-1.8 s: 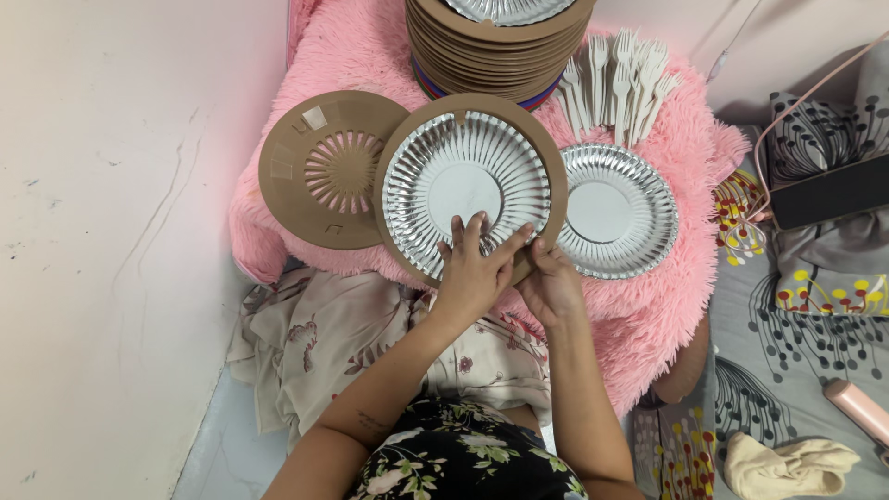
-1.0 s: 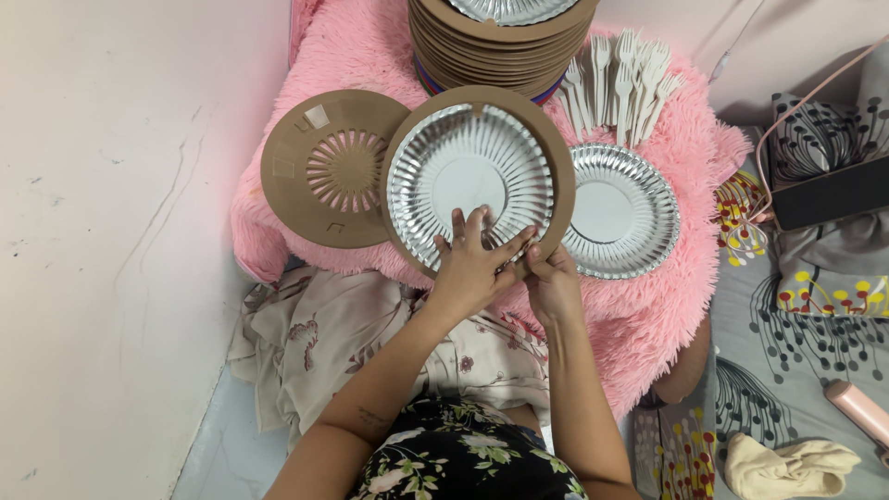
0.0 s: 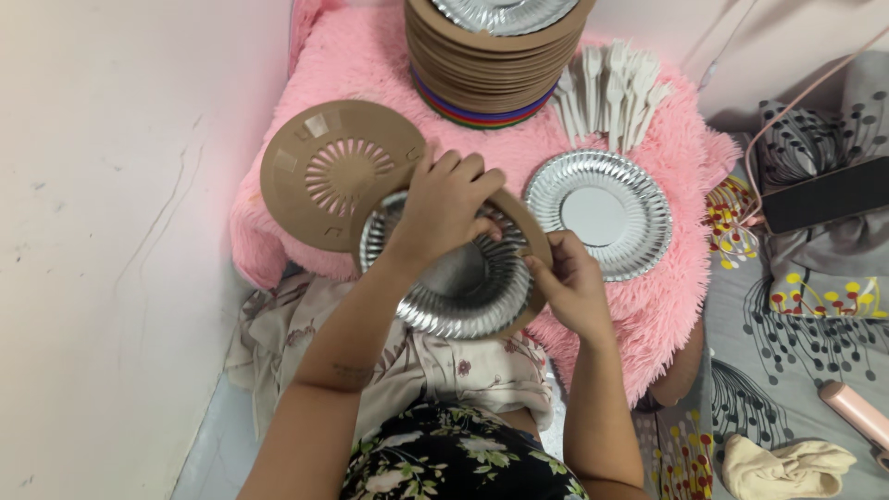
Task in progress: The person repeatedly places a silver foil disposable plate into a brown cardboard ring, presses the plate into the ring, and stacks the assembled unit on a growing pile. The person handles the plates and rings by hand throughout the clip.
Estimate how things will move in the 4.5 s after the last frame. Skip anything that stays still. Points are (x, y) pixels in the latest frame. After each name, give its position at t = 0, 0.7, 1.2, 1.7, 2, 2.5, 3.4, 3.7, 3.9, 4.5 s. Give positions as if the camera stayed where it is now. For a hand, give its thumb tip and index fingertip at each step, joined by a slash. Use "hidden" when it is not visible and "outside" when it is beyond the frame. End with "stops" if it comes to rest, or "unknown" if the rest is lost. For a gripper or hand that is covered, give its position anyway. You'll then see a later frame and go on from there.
brown plate holder: (453, 253) (466, 253) (480, 257) (478, 198) (491, 179) (498, 181) (482, 192) (502, 67) outside outside
silver foil plate: (449, 264) (467, 261) (477, 264) (482, 203) (495, 188) (499, 191) (482, 200) (505, 70) outside outside
left hand: (496, 234)/(500, 182) (486, 192)/(446, 173) (470, 200)/(453, 160) (387, 206)/(391, 194) (400, 205)/(392, 190) (397, 206)/(398, 204) (407, 172)/(389, 183) (410, 89)/(404, 76) outside outside
right hand: (530, 258)/(534, 249) (538, 240)/(540, 230) (549, 239)/(554, 232) (569, 241)/(559, 245) (560, 236)/(549, 231) (550, 234)/(547, 233) (557, 240)/(557, 244) (613, 213)/(604, 198) (588, 219)/(586, 207) (624, 229)/(630, 222)

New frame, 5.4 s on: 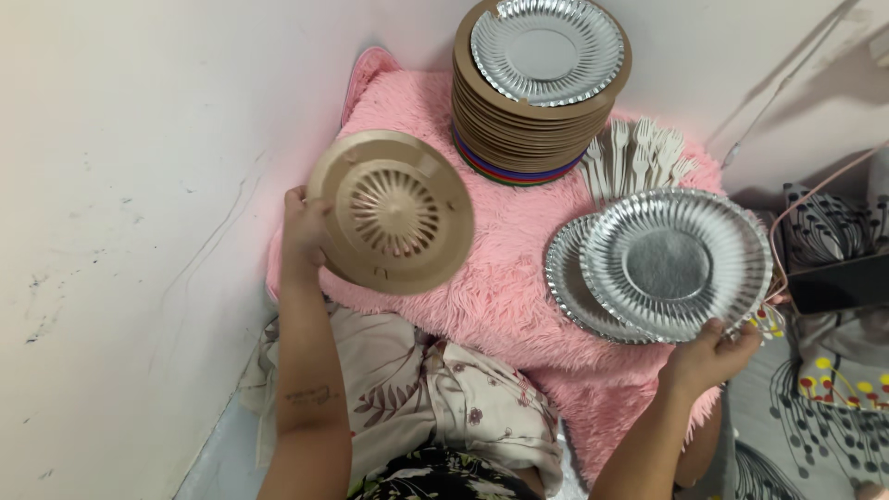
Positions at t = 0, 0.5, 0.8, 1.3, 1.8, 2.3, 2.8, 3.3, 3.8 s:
brown plate holder: (390, 211) (501, 275) (503, 279) (519, 274) (527, 275) (526, 283) (523, 282) (571, 233) (533, 262)
silver foil plate: (674, 264) (519, 290) (519, 299) (523, 296) (534, 271) (537, 280) (532, 283) (577, 237) (535, 263)
left hand: (325, 197)/(319, 183) (414, 267)/(424, 229) (415, 287)/(429, 226) (459, 278)/(456, 256) (455, 271)/(454, 271) (450, 258)/(442, 257) (454, 243)/(442, 233) (497, 285)/(505, 269) (465, 279)/(475, 279)
right hand: (716, 319)/(745, 312) (601, 303)/(616, 281) (598, 306)/(609, 284) (585, 303)/(603, 284) (592, 292)/(605, 289) (588, 298)/(605, 296) (582, 303)/(596, 296) (601, 298)/(632, 299) (495, 301)/(507, 273)

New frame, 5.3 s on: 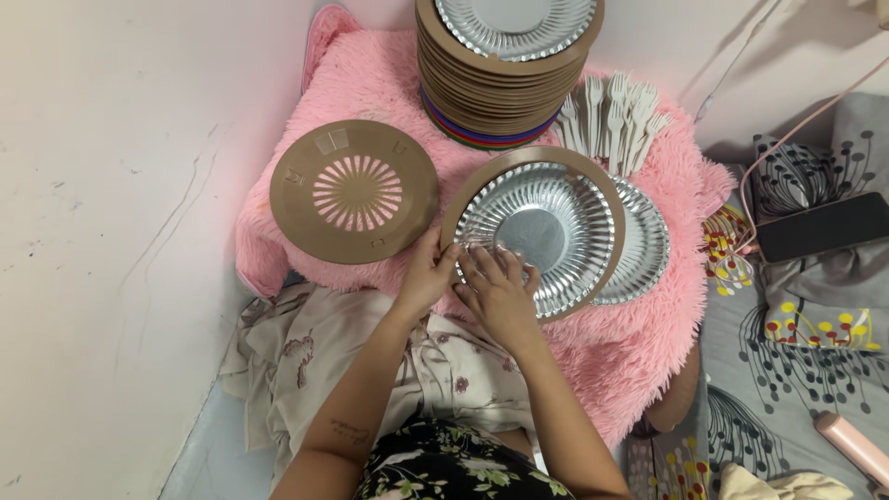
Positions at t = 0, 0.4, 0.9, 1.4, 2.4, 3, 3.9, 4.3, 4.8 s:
brown plate holder: (533, 233) (513, 248) (501, 258) (502, 290) (530, 240) (535, 233) (547, 242) (552, 239) (532, 232)
silver foil plate: (535, 239) (513, 252) (499, 263) (503, 294) (527, 242) (537, 236) (544, 241) (549, 239) (528, 235)
left hand: (458, 246)/(455, 227) (428, 239)/(420, 237) (434, 215)/(410, 235) (463, 236)/(433, 243) (433, 245)/(438, 228) (452, 249)/(465, 245) (463, 263)/(468, 257) (465, 257)/(462, 235) (444, 244)/(431, 232)
right hand: (462, 291)/(465, 259) (586, 251)/(643, 215) (560, 273)/(585, 256) (534, 235)/(567, 196) (600, 239)/(616, 245) (534, 267)/(552, 245) (470, 274)/(472, 242) (469, 287)/(471, 267) (508, 293)/(528, 262)

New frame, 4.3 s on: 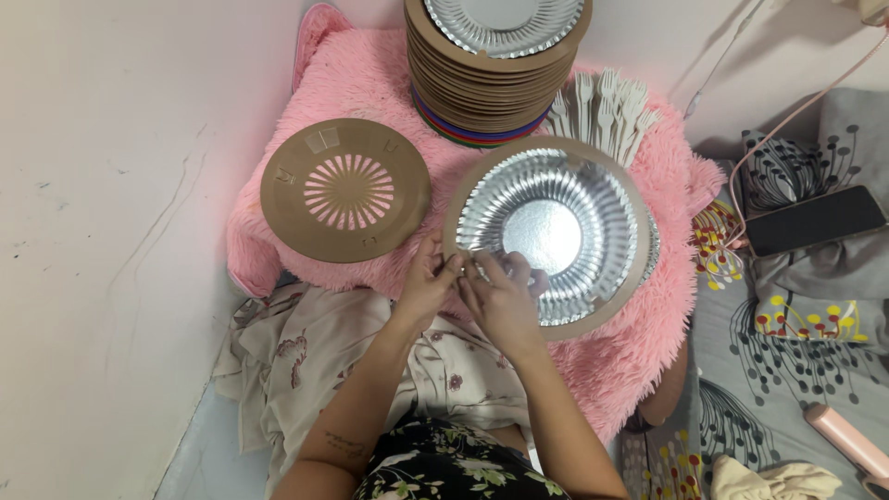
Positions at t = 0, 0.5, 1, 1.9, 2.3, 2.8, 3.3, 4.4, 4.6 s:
brown plate holder: (547, 237) (527, 230) (509, 259) (494, 266) (483, 177) outside (503, 0) stops
silver foil plate: (545, 237) (523, 233) (508, 259) (493, 266) (483, 177) outside outside stops
brown plate holder: (346, 190) (346, 190) (346, 190) (346, 190) (346, 190) (349, 194) (353, 198) (360, 208) (363, 211)
silver foil plate: (654, 247) (654, 247) (654, 247) (654, 247) (654, 247) (654, 247) (654, 247) (618, 239) (643, 222)
left hand: (461, 256)/(457, 233) (439, 243)/(427, 231) (434, 230)/(432, 233) (423, 239)/(416, 230) (343, 220)/(346, 203) (307, 220)/(256, 211) (300, 228)/(272, 220) (292, 221)/(284, 217) (286, 222)/(293, 207)
right hand: (465, 286)/(467, 266) (505, 292)/(524, 261) (576, 267)/(589, 246) (586, 277)/(578, 265) (584, 223)/(581, 213) (576, 55)/(562, 61) (496, 108)/(504, 56) (670, 262)/(687, 265) (698, 252)/(715, 249)

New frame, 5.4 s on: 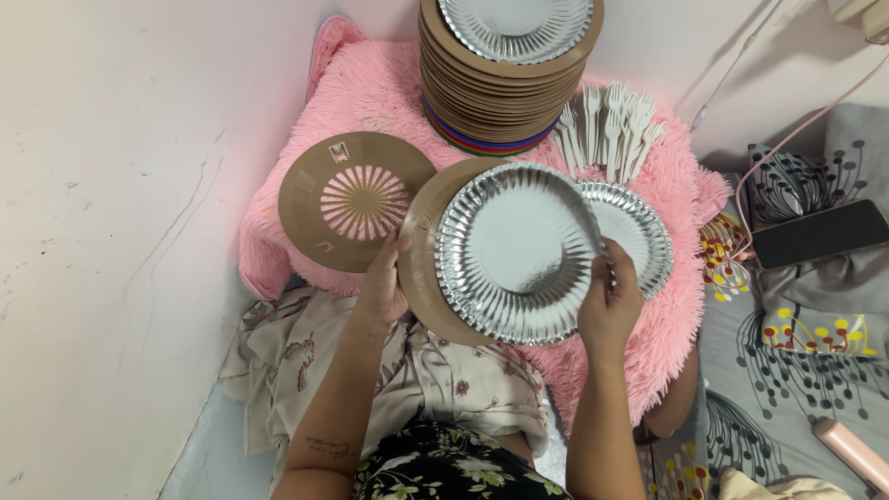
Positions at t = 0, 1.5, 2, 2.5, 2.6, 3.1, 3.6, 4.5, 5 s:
brown plate holder: (489, 251) (530, 212) (522, 217) (521, 219) (522, 237) (510, 238) (503, 252) (518, 252) (514, 253)
silver foil plate: (521, 253) (532, 214) (522, 219) (521, 222) (520, 241) (510, 242) (506, 251) (522, 255) (519, 252)
left hand: (407, 242)/(415, 215) (456, 266)/(455, 247) (448, 261)/(458, 249) (437, 256)/(446, 245) (432, 254)/(443, 243) (423, 241)/(426, 252) (435, 249)/(442, 244) (450, 265)/(454, 258) (451, 256)/(453, 245)
right hand: (598, 261)/(606, 243) (568, 265)/(580, 266) (539, 274)/(577, 254) (582, 275)/(595, 261) (599, 271)/(614, 256) (585, 276)/(593, 270) (474, 287)/(492, 250) (455, 288)/(457, 262) (471, 284)/(462, 260)

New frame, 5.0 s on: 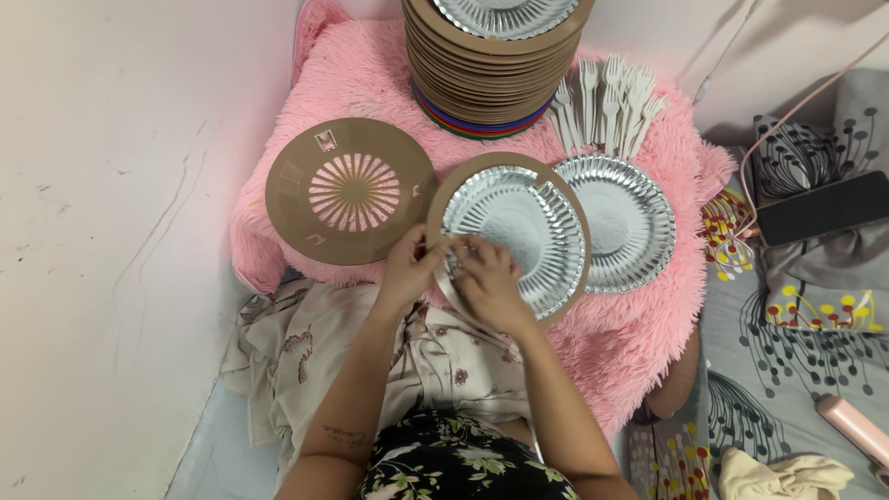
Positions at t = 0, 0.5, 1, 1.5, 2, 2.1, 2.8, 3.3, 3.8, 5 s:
brown plate holder: (508, 243) (486, 282) (481, 284) (476, 295) (485, 251) (488, 249) (507, 239) (516, 240) (506, 239) (492, 258)
silver foil plate: (511, 243) (487, 288) (482, 290) (476, 302) (484, 254) (487, 251) (508, 241) (515, 242) (507, 239) (490, 259)
left hand: (444, 248)/(446, 236) (447, 240)/(433, 227) (447, 235)/(423, 243) (452, 236)/(435, 236) (413, 234)/(406, 213) (411, 235)/(410, 225) (426, 244)/(436, 242) (429, 249)/(443, 244) (429, 247)/(434, 240) (420, 228)/(408, 220)
right hand: (465, 276)/(455, 252) (526, 223)/(533, 200) (520, 229)/(538, 212) (514, 240)/(536, 234) (561, 234)/(565, 246) (565, 235)/(569, 252) (442, 280)/(451, 244) (446, 276)/(446, 242) (435, 281)/(443, 254) (567, 251)/(580, 227)

